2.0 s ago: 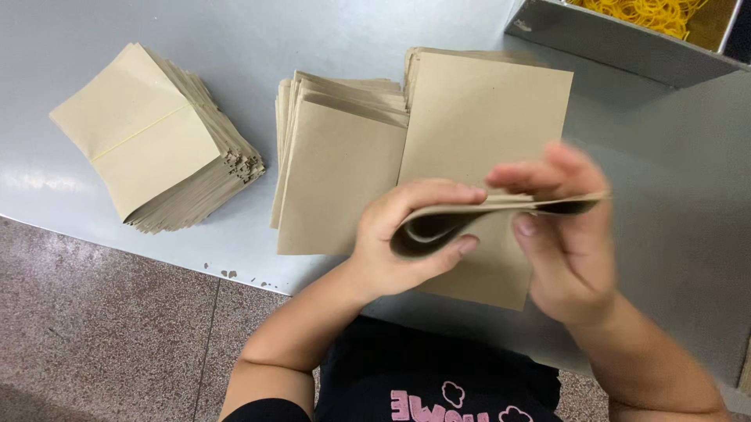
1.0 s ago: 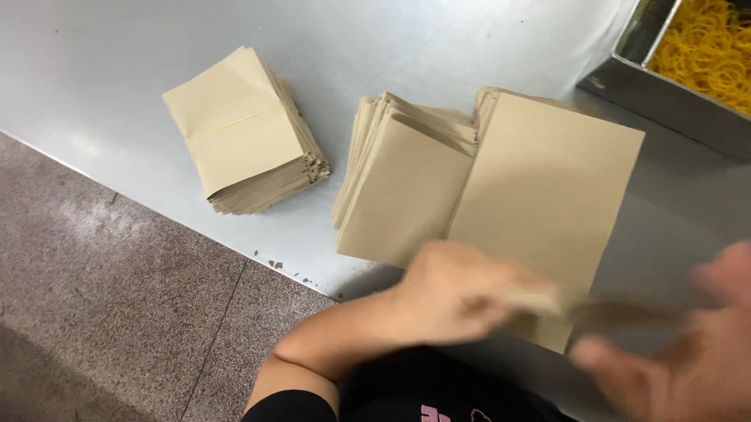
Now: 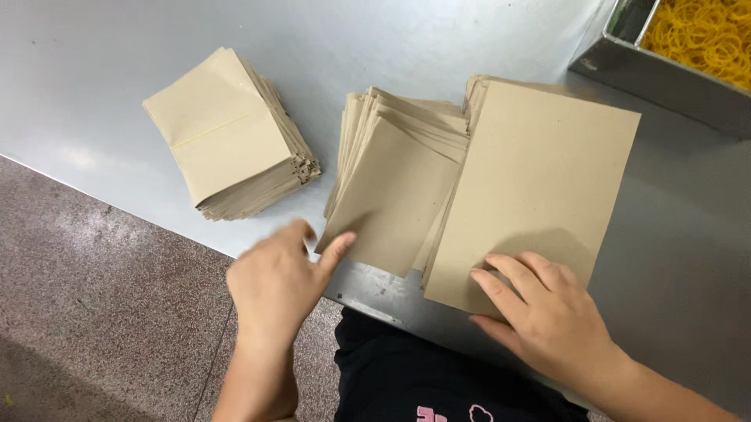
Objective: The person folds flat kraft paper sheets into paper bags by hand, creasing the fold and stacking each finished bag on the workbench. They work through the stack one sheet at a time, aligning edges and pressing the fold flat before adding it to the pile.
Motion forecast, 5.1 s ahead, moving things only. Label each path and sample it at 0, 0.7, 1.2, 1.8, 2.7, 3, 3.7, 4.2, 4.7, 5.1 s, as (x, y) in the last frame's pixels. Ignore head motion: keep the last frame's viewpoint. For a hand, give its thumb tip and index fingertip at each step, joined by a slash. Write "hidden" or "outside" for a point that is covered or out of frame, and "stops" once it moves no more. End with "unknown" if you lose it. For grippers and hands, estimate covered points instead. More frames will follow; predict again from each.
kraft paper sheet: (534, 199) (545, 204) (536, 215) (551, 317) (532, 312) (384, 187) stops
kraft paper sheet: hidden hidden (533, 201) (533, 201) (533, 201) (533, 201) (533, 201) (533, 202) (523, 235) (487, 213)
left hand: (344, 235)/(305, 236) (483, 297)/(456, 166) (497, 243)/(509, 187) (537, 368)/(509, 348) (412, 317)/(390, 310) (322, 231)/(305, 258) (447, 312)/(440, 287) (472, 285)/(459, 224) (502, 260)/(513, 219) (464, 220)/(467, 201)
right hand: (476, 322)/(476, 275) (544, 309)/(536, 291) (563, 240)/(579, 194) (526, 346)/(555, 319) (569, 299)/(580, 279) (480, 331)/(489, 280) (486, 316)/(484, 296) (517, 310)/(521, 298) (589, 286)/(597, 280) (658, 254)/(668, 264)

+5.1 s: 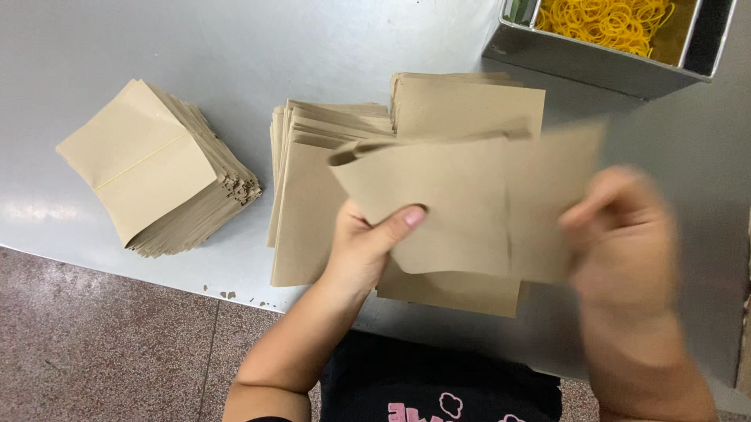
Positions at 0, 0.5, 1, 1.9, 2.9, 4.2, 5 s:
kraft paper sheet: (434, 205) (221, 163) (435, 225) (507, 314) (345, 183) (323, 190) (323, 190)
kraft paper sheet: (554, 199) (468, 192) (468, 190) (468, 190) (468, 190) (463, 192) (466, 225)
left hand: (410, 215)/(411, 197) (228, 235)/(200, 189) (416, 241)/(403, 225) (476, 346)/(425, 350) (328, 249)/(352, 194) (429, 290)/(362, 150) (462, 248)/(433, 193)
right hand: (589, 220)/(600, 227) (455, 282)/(426, 257) (508, 282)/(545, 235) (523, 255)/(537, 258) (454, 319)/(446, 268) (507, 307)/(500, 283) (518, 238)/(508, 217)

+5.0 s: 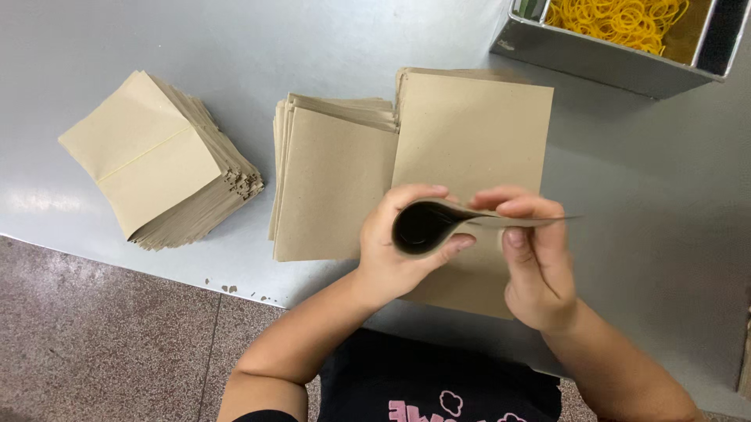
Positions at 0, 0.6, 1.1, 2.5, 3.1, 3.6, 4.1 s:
kraft paper sheet: (469, 223) (493, 329) (327, 189) (332, 193) stops
kraft paper sheet: (472, 158) (472, 158) (472, 158) (471, 184) (472, 235) (492, 293) (472, 309)
left hand: (465, 247)/(437, 190) (485, 347)/(448, 343) (293, 242)/(285, 273) (446, 284)/(413, 213) (465, 256)/(450, 209) (484, 312)/(483, 304) (423, 329)/(418, 301)
right hand: (522, 237)/(512, 216) (521, 291)/(530, 285) (452, 308)/(461, 264) (468, 291)/(467, 273) (509, 237)/(513, 198) (500, 294)/(521, 255) (507, 260)/(525, 250)

